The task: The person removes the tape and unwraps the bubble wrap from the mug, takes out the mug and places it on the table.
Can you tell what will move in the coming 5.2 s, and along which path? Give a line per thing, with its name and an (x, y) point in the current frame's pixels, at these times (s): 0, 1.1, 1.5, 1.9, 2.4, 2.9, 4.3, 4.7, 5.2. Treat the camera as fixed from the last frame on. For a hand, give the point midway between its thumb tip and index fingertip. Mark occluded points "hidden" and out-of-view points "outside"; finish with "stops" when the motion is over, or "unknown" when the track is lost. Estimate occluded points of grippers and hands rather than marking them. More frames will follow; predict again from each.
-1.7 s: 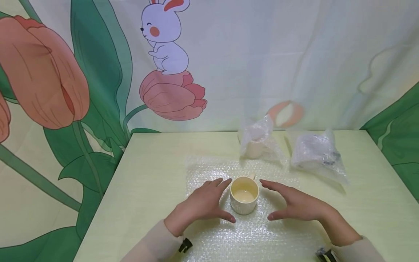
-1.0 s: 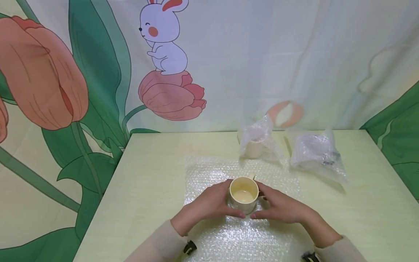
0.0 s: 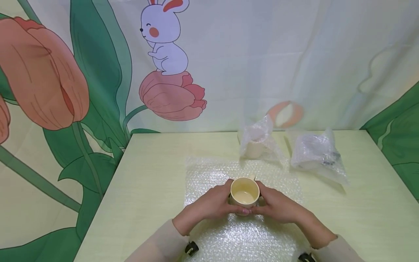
pale yellow mug: (245, 195) (247, 190) (240, 181) (235, 176) (228, 173) (222, 167) (214, 151) (215, 147) (216, 144)
left hand: (235, 191) (238, 187) (234, 180) (230, 175) (226, 170) (219, 163) (211, 147) (212, 143) (212, 140)
right hand: (237, 190) (239, 187) (233, 180) (228, 177) (223, 174) (217, 168) (209, 158) (211, 154) (212, 151)

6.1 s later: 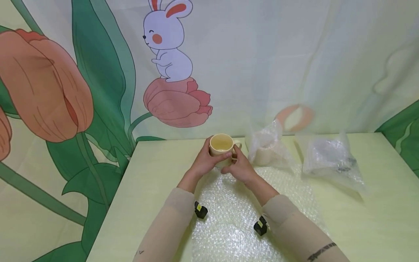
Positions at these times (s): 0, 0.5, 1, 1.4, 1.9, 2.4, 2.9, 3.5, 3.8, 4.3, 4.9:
left hand: (218, 143) (218, 144) (216, 143) (211, 141) (210, 141) (210, 141) (212, 146) (219, 156) (223, 159) (231, 164) (240, 167)
right hand: (221, 153) (221, 154) (220, 155) (220, 155) (220, 156) (220, 159) (221, 162) (224, 168) (227, 171) (234, 173) (241, 174)

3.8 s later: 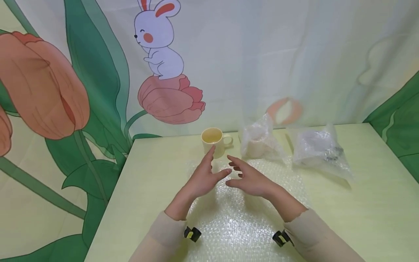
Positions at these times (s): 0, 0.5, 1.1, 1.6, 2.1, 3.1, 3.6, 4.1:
left hand: (216, 153) (224, 157) (232, 160) (237, 160) (237, 152) (234, 131) (236, 132) (237, 134)
right hand: (220, 164) (226, 166) (233, 167) (240, 167) (251, 156) (260, 134) stops

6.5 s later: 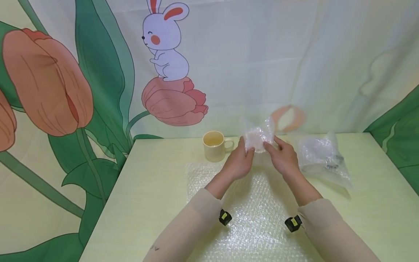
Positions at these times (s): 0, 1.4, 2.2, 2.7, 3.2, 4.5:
bubble-wrapped pinkish mug: (259, 139) (252, 166) (251, 181) (251, 179) (250, 181) (254, 185)
left hand: (238, 140) (233, 165) (232, 181) (232, 177) (230, 177) (249, 176)
right hand: (258, 137) (252, 166) (250, 179) (249, 177) stops

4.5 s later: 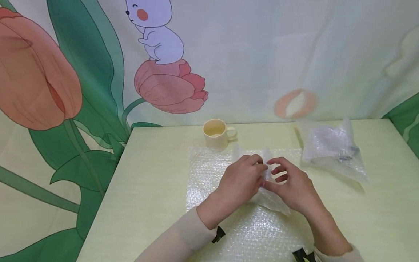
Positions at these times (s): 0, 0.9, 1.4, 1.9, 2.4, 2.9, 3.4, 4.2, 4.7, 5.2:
bubble-wrapped pinkish mug: (257, 180) (262, 184) stops

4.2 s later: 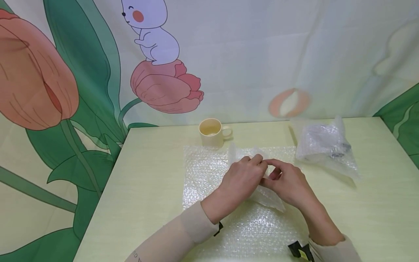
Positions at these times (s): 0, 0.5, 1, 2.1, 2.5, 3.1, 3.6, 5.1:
bubble-wrapped pinkish mug: (258, 183) (257, 182) (257, 182) (257, 182) (255, 180) (252, 180) (250, 179) (246, 179)
left hand: (250, 165) (249, 165) (249, 164) (248, 161) (247, 159) (244, 156) (243, 154) (219, 153)

